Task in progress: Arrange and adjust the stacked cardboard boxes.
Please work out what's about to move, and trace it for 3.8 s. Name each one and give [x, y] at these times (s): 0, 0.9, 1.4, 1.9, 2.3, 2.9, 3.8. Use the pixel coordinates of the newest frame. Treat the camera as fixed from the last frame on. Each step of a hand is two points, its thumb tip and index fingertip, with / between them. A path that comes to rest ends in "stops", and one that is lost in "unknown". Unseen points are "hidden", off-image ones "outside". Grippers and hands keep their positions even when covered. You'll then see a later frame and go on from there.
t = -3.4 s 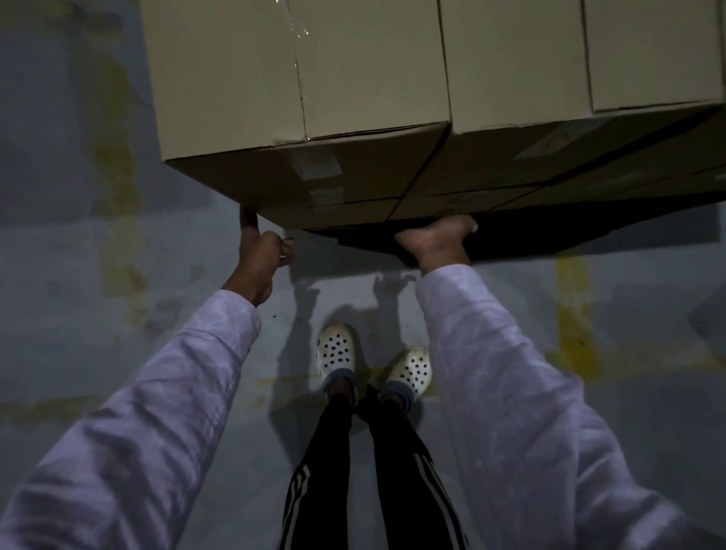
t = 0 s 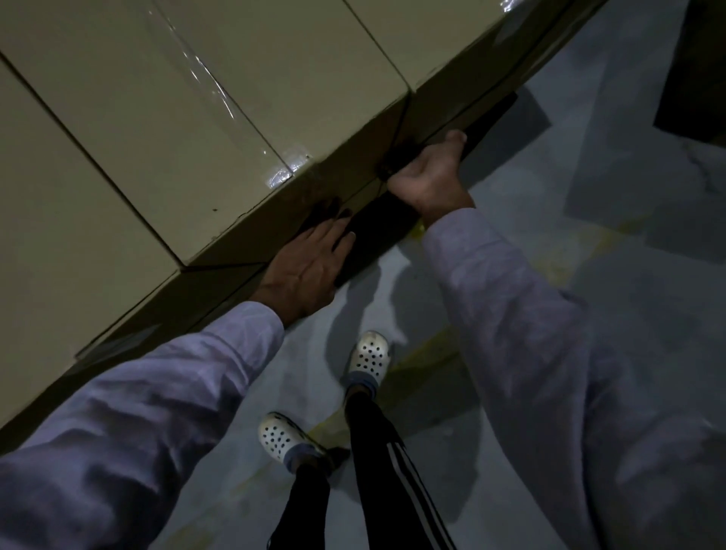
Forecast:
left hand: [333, 274]/[346, 221] [445, 223]/[454, 173] [472, 179]/[472, 131] [397, 419]/[359, 352] outside outside outside
right hand: [451, 123]/[433, 160] [559, 93]/[514, 115] [633, 6]/[560, 61] [521, 281]/[518, 163] outside/[120, 330] outside outside

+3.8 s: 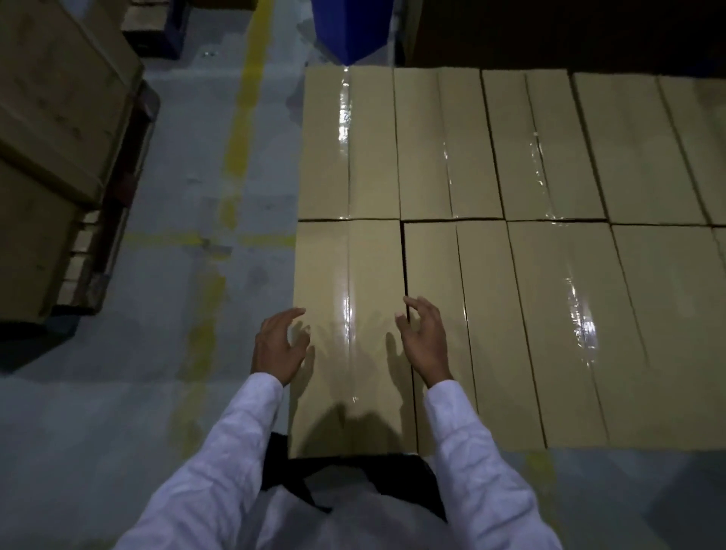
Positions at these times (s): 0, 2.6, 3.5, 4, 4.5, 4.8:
taped brown cardboard box: [351, 335] [348, 310] [337, 350] [338, 357] [337, 367] [339, 369]
left hand: [304, 331]/[304, 309] [372, 459]/[387, 430] [307, 213]/[303, 222] [307, 223]/[305, 219] [305, 229]/[307, 231] [307, 230]/[305, 230]
right hand: [400, 311]/[403, 298] [470, 453]/[475, 462] [399, 228]/[417, 228] [383, 235]/[414, 227] [385, 238]/[422, 239] [388, 238]/[421, 240]

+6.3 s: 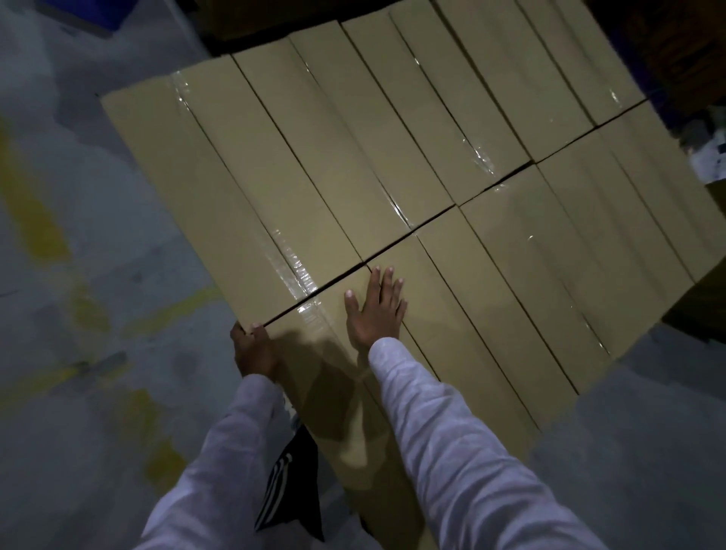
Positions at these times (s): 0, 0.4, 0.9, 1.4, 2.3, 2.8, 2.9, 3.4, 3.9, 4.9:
taped brown cardboard box: [352, 408] [354, 415] [338, 386] stops
left hand: [255, 319]/[245, 317] [259, 323]/[246, 323] [356, 274]/[352, 255] [447, 217]/[451, 192] [465, 272]/[467, 243] [539, 417]/[542, 378] [548, 417]/[546, 378] [548, 412]/[545, 372] [568, 403]/[560, 404] [538, 394]/[534, 391]
right hand: [352, 287]/[381, 264] [353, 294]/[377, 274] [418, 265]/[439, 255] [455, 225]/[475, 219] [490, 275]/[505, 266] [592, 403]/[587, 406] [596, 403]/[587, 408] [607, 378]/[587, 385] [562, 347]/[534, 357] [599, 342]/[594, 350]

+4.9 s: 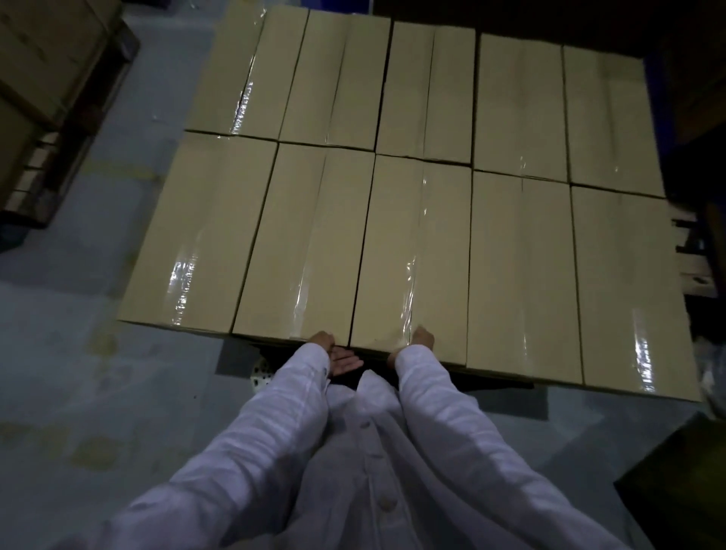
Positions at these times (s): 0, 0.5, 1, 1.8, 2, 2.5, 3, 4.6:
left hand: [333, 336]/[342, 347] [333, 334]/[344, 344] [330, 335]/[344, 345] [356, 335]/[362, 339] [383, 349]/[389, 355] [419, 346]/[427, 359] [433, 350]/[439, 363] [485, 360]/[489, 372]
right hand: [406, 321]/[398, 327] [410, 321]/[405, 348] [410, 315]/[404, 323] [467, 363]/[456, 375] [497, 385]/[482, 394] [509, 366]/[517, 385] [522, 349]/[515, 369] [579, 396]/[597, 396]

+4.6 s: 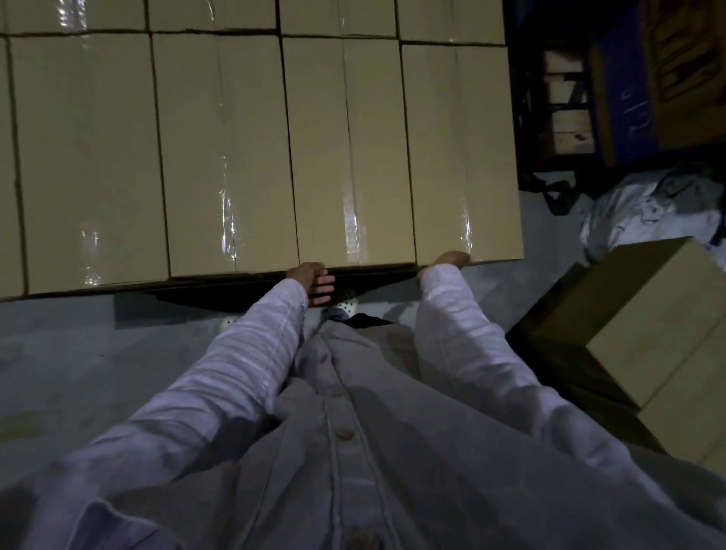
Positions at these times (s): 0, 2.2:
left hand: [324, 263]/[331, 273] [355, 364]/[361, 367]
right hand: [414, 277]/[436, 274] [477, 336]/[446, 336]

